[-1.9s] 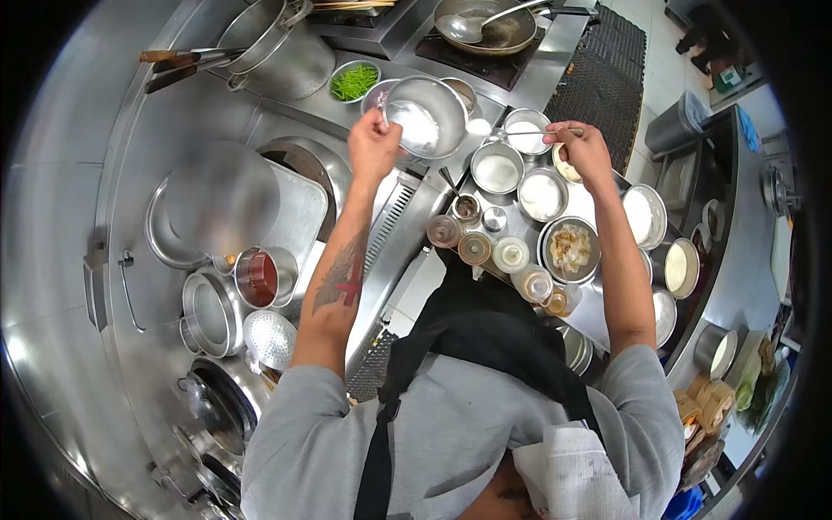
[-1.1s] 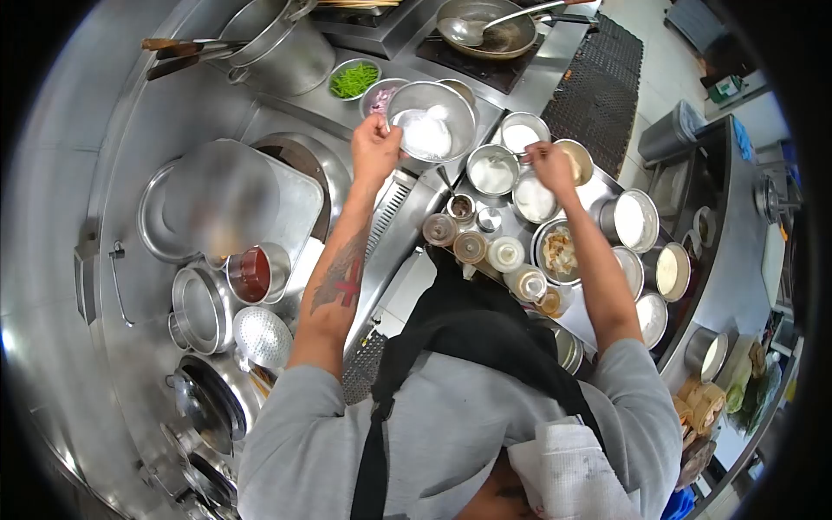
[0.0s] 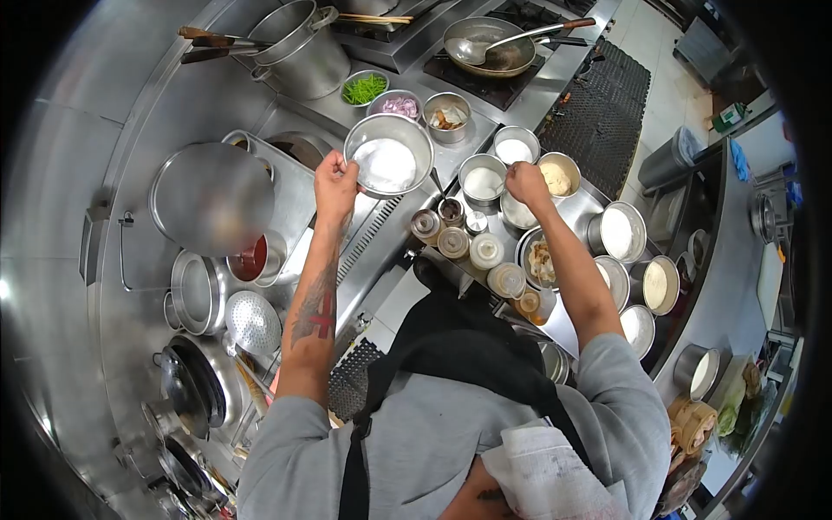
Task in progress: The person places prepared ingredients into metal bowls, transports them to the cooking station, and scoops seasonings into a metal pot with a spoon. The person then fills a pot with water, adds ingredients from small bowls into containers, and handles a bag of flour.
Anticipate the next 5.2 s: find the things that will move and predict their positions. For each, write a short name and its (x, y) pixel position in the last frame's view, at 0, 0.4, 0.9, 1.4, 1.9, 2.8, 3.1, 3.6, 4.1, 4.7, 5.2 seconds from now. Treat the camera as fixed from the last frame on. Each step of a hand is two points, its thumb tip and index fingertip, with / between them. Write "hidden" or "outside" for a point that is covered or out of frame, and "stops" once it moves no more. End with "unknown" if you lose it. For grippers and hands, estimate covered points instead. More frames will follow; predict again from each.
small steel pot: (389, 155) (386, 144) (401, 134) (407, 139) (388, 139) (324, 176) (218, 303) (183, 368) (171, 313) (175, 295) (168, 301)
metal seasoning spoon: (499, 186) (485, 151) (487, 190) (485, 191) (483, 191) (476, 194) (476, 194) hidden hidden hidden hidden
left hand: (355, 162)/(348, 173) (362, 152)/(355, 160) (375, 137)/(367, 144) (380, 140)/(371, 149) (361, 142)/(353, 151) (290, 199)/(287, 212) (204, 327)/(208, 339) (179, 379)/(179, 384) (167, 323)/(167, 320) (168, 307)/(169, 304) (164, 312)/(164, 309)
right hand: (509, 172)/(513, 172) (526, 147)/(515, 149) (509, 182)/(504, 185) (487, 174)/(484, 170) (502, 182)/(495, 186) (484, 143)/(493, 125) (367, 185)/(362, 162) (379, 336)/(377, 322) (421, 403)/(425, 405) (413, 424)/(415, 421) (401, 458)/(402, 455)

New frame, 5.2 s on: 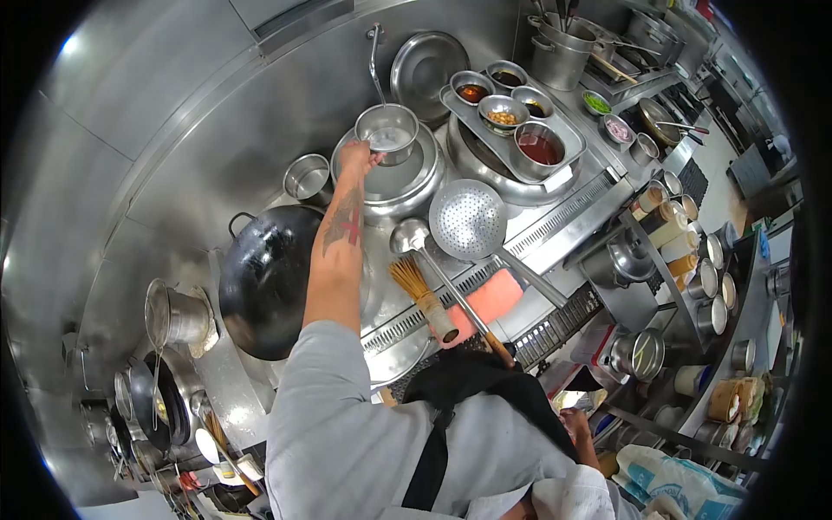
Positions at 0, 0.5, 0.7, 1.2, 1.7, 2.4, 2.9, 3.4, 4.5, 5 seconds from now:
small steel pot: (387, 134) (397, 125) (387, 140) (384, 137) (400, 134) (395, 139) (398, 140) stops
left hand: (367, 143)/(364, 141) (381, 134)/(378, 134) (366, 141)/(365, 141) (366, 145)/(362, 146) (383, 142)/(379, 141) (377, 147)/(373, 147) stops
right hand: (563, 414)/(559, 412) (556, 433)/(554, 430) (561, 432)/(560, 436) (560, 422)/(557, 423) (558, 428)/(555, 432) (561, 423)/(559, 425) (562, 423)/(559, 424) (564, 414)/(563, 417) (493, 344)/(501, 335) (528, 353)/(534, 348)

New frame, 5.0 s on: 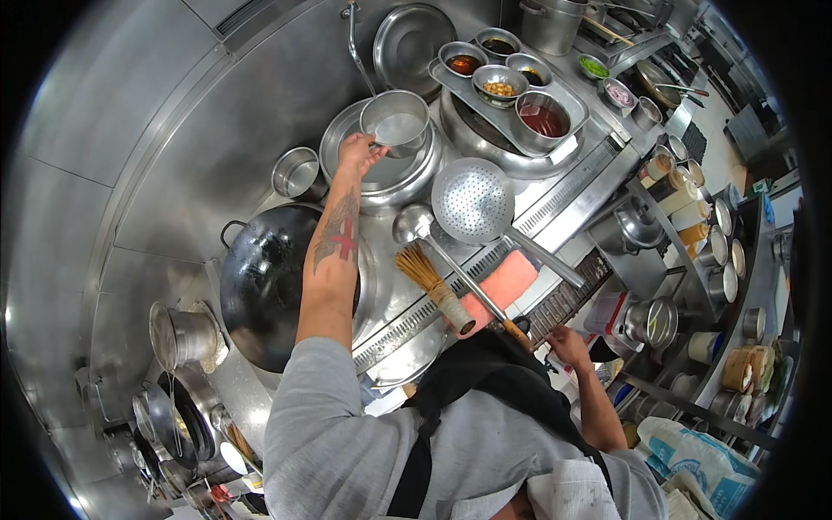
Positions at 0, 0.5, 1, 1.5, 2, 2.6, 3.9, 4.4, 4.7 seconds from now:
small steel pot: (395, 123) (381, 121) (367, 116) (367, 129) (389, 122) stops
left hand: (375, 136)/(369, 137) (363, 134)/(358, 134) (351, 128)/(349, 129) (347, 136)/(344, 137) (367, 130)/(366, 131) (367, 129)/(364, 130) stops
right hand: (547, 337)/(553, 331) (568, 377)/(569, 379) (570, 381)/(570, 383) stops

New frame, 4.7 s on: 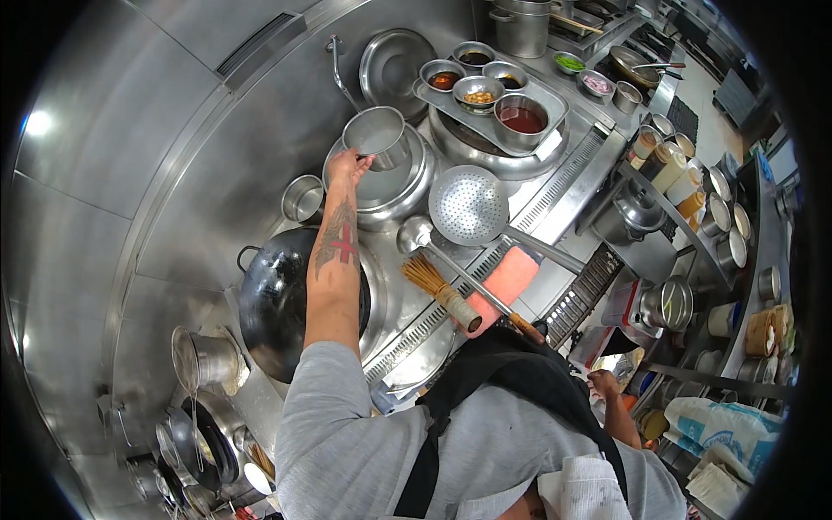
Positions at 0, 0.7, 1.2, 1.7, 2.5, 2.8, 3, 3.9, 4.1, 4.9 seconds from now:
right hand: (589, 376)/(589, 377) (591, 379)/(591, 382) (590, 381)/(589, 384) (590, 382)/(590, 384) (593, 383)/(591, 386) (592, 384)/(590, 386) (593, 384)/(591, 386) (432, 122)/(431, 121) (398, 116)/(390, 118) (500, 199)/(485, 195)

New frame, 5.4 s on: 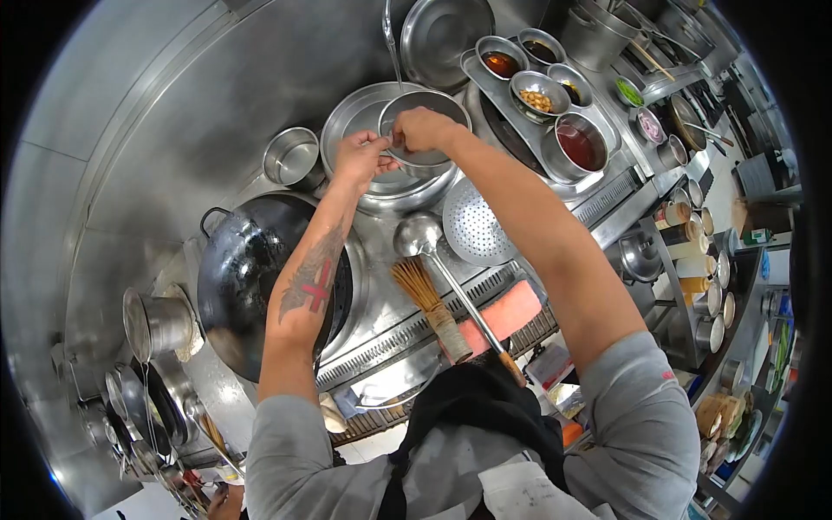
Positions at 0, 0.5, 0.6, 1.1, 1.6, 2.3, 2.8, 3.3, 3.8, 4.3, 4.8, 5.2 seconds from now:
small steel pot: (425, 133) (405, 122) (403, 114) (399, 108) (399, 120) (395, 119) (402, 119) (402, 120) (404, 123) (404, 124) (406, 121) (409, 117)
left hand: (388, 138)/(384, 144) (373, 128)/(371, 131) (370, 122)/(367, 125) (371, 118)/(371, 118) (374, 125)/(374, 127) (372, 129)/(367, 129) (375, 128)/(368, 126) (373, 127)/(368, 126) (378, 130)/(369, 129) (379, 131)/(368, 129) (381, 130)/(370, 128) (382, 125)/(373, 123)
right hand: (412, 141)/(404, 135) (516, 232)/(497, 210) (536, 236)/(524, 216) (559, 290)/(561, 267) (615, 370)/(619, 357) (559, 424)/(559, 414) (558, 424)/(558, 417) stops

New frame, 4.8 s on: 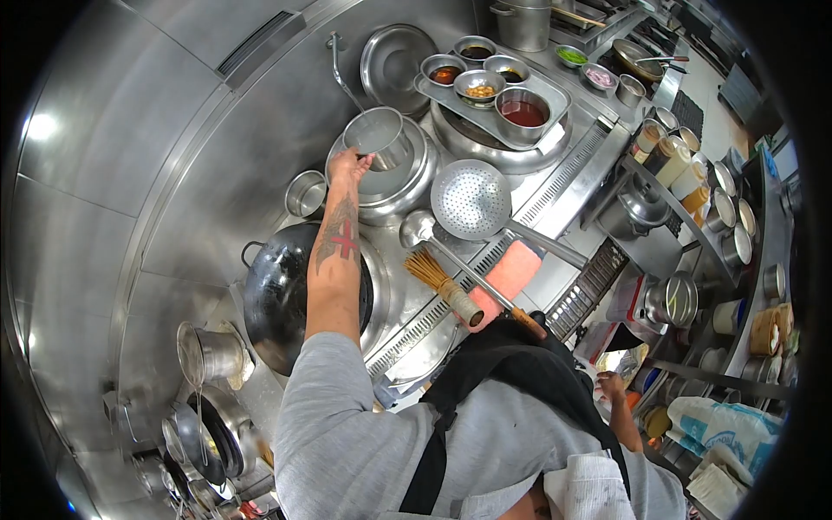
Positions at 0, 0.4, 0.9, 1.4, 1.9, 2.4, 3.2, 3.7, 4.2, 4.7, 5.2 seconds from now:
right hand: (599, 382)/(597, 376) (601, 384)/(596, 377) (599, 387)/(594, 380) (593, 393)/(594, 382) (591, 406)/(596, 392) (600, 386)/(596, 385) stops

